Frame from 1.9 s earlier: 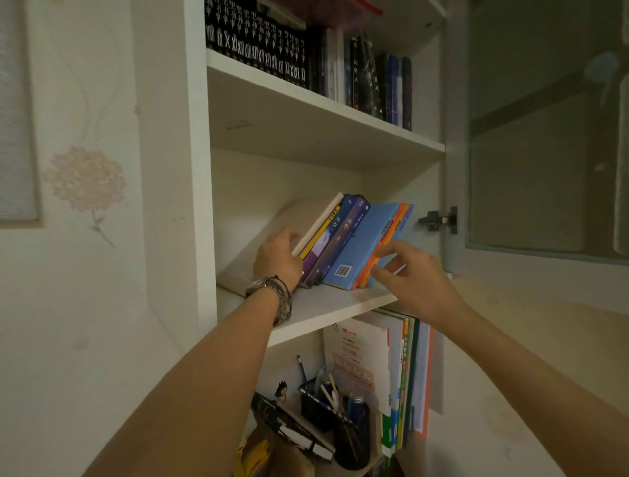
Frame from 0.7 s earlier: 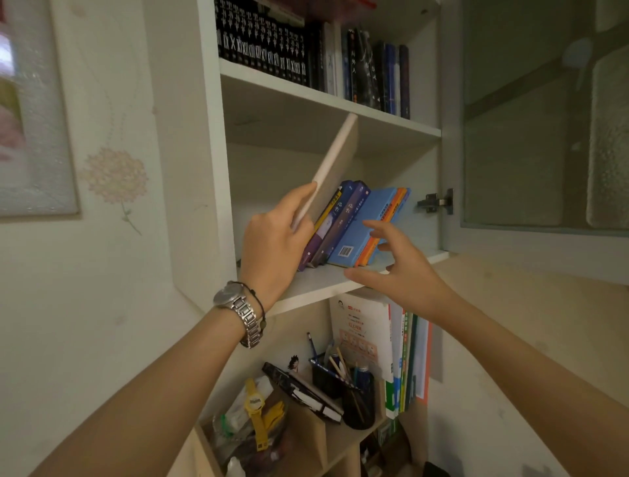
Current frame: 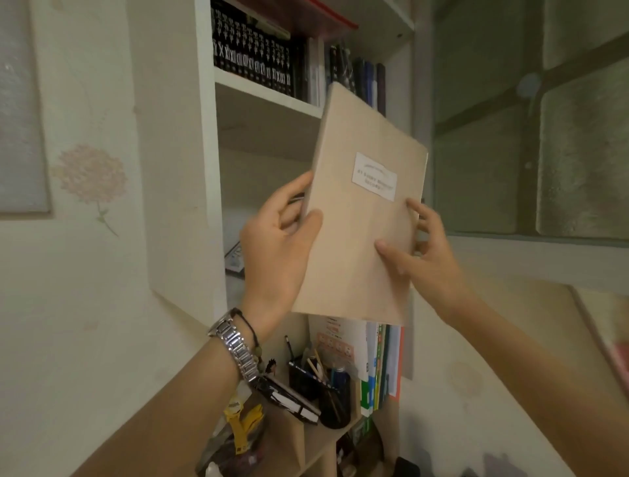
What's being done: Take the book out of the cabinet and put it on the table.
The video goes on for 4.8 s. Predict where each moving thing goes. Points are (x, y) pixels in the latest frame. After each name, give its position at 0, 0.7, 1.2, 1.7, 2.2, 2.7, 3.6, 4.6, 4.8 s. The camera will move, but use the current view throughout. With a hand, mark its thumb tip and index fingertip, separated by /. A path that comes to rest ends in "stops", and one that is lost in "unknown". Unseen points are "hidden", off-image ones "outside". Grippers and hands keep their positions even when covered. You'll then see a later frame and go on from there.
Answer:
beige notebook with white label: (362, 211) (460, 465) outside outside outside outside hidden hidden hidden
yellow book bunched with a thin black book: (235, 258) (235, 258) (235, 258) (235, 258) (235, 258) (235, 258) (235, 258) (309, 214) (298, 218)
left hand: (315, 214)/(307, 172) (412, 440)/(403, 394) outside outside outside outside (367, 371)/(364, 358) (308, 224)/(302, 209) (306, 232)/(297, 213)
right hand: (380, 241)/(406, 198) outside/(505, 433) outside outside outside outside (436, 389)/(436, 376) (367, 251)/(366, 242) (365, 248)/(364, 238)

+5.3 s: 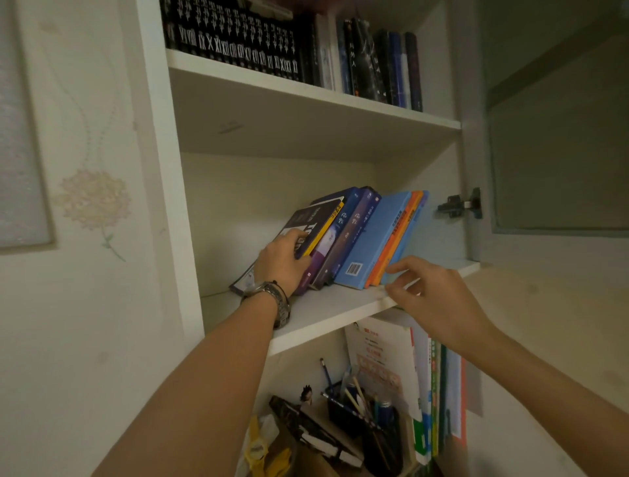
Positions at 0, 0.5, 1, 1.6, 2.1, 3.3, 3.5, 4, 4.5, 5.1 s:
yellow book bunched with a thin black book: (305, 236) (323, 226) (341, 198) (425, 226) (514, 472) outside outside outside outside outside
left hand: (310, 249)/(305, 228) (328, 246)/(321, 223) (330, 223)/(324, 192) (364, 221)/(365, 182) (420, 401)/(414, 359) outside outside outside outside outside
right hand: (387, 282)/(384, 271) (418, 290)/(412, 275) (402, 284)/(399, 268) (437, 255)/(488, 198) (518, 432)/(561, 354) outside outside outside outside outside

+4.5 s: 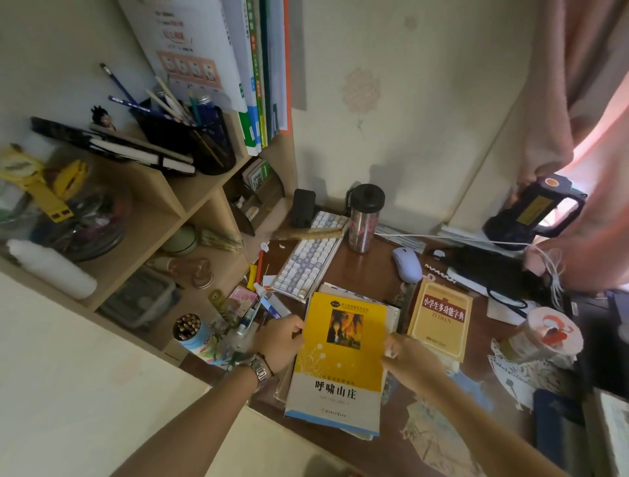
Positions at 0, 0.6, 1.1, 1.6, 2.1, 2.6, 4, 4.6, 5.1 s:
left hand: (305, 330)/(306, 325) (273, 192)/(271, 198) outside outside outside outside unknown
right hand: (380, 352)/(381, 340) (379, 211)/(380, 206) outside outside outside outside outside unknown

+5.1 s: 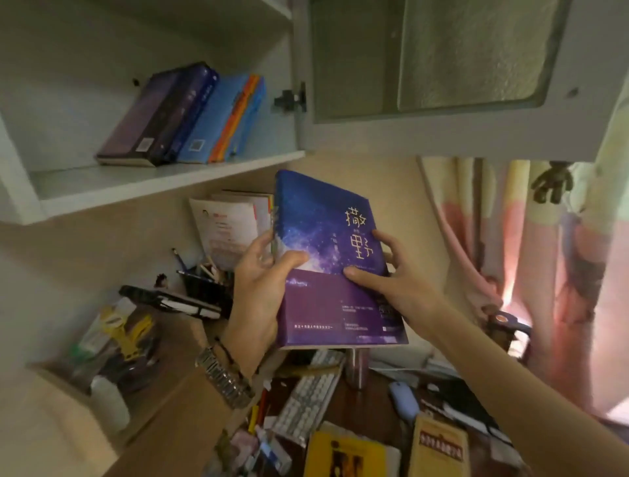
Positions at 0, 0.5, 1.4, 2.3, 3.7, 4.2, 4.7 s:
blue and purple starry-cover book: (336, 261) (434, 423) outside outside hidden hidden hidden
purple and orange sunset-cover book: (155, 115) (155, 115) (155, 115) (155, 115) (155, 115) (155, 115) (147, 70)
left hand: (305, 248)/(288, 223) (406, 404)/(401, 375) outside outside (289, 232)/(290, 231) (184, 119)/(187, 114) (191, 123)/(173, 92)
right hand: (346, 273)/(366, 234) (441, 440)/(470, 398) outside outside (339, 242)/(341, 226) (258, 156)/(259, 142) (251, 132)/(250, 118)

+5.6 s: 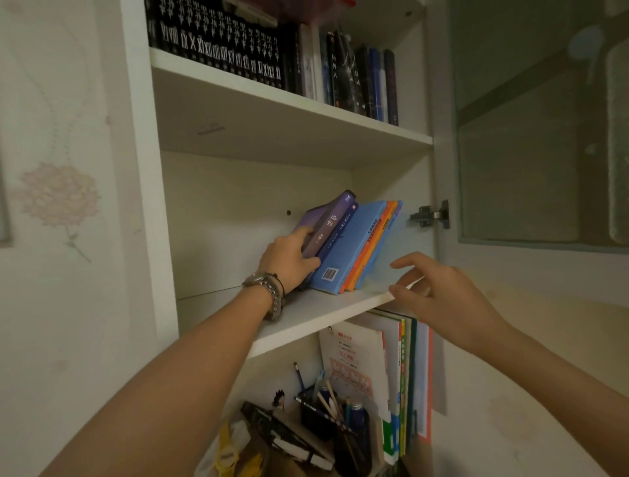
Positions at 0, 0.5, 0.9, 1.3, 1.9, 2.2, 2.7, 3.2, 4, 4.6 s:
purple and orange sunset-cover book: (319, 231) (321, 218) (329, 203) (362, 231) (467, 370) outside outside hidden hidden hidden
left hand: (317, 257)/(314, 226) (303, 247)/(308, 206) (302, 220)/(302, 166) (321, 228)/(316, 166) (399, 347)/(388, 279) outside/(478, 397) outside unknown
right hand: (390, 284)/(387, 263) (354, 294)/(354, 268) (338, 268)/(354, 223) (367, 270)/(417, 220) (479, 395)/(533, 318) outside outside unknown

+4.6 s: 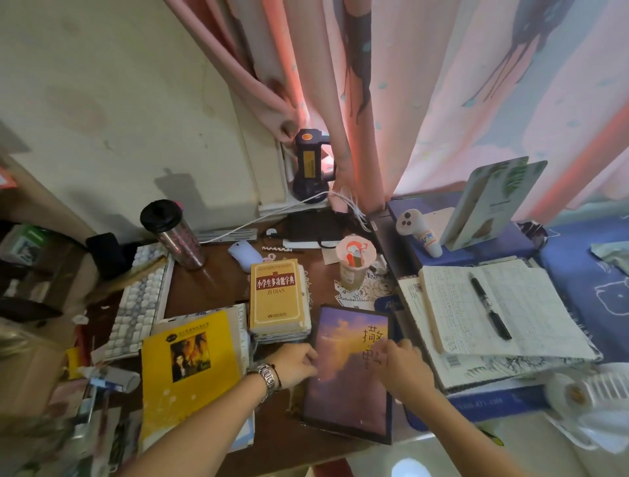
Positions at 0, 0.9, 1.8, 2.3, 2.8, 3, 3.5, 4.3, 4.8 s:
left hand: (319, 368)/(316, 354) outside unknown
right hand: (376, 353)/(381, 345) outside unknown

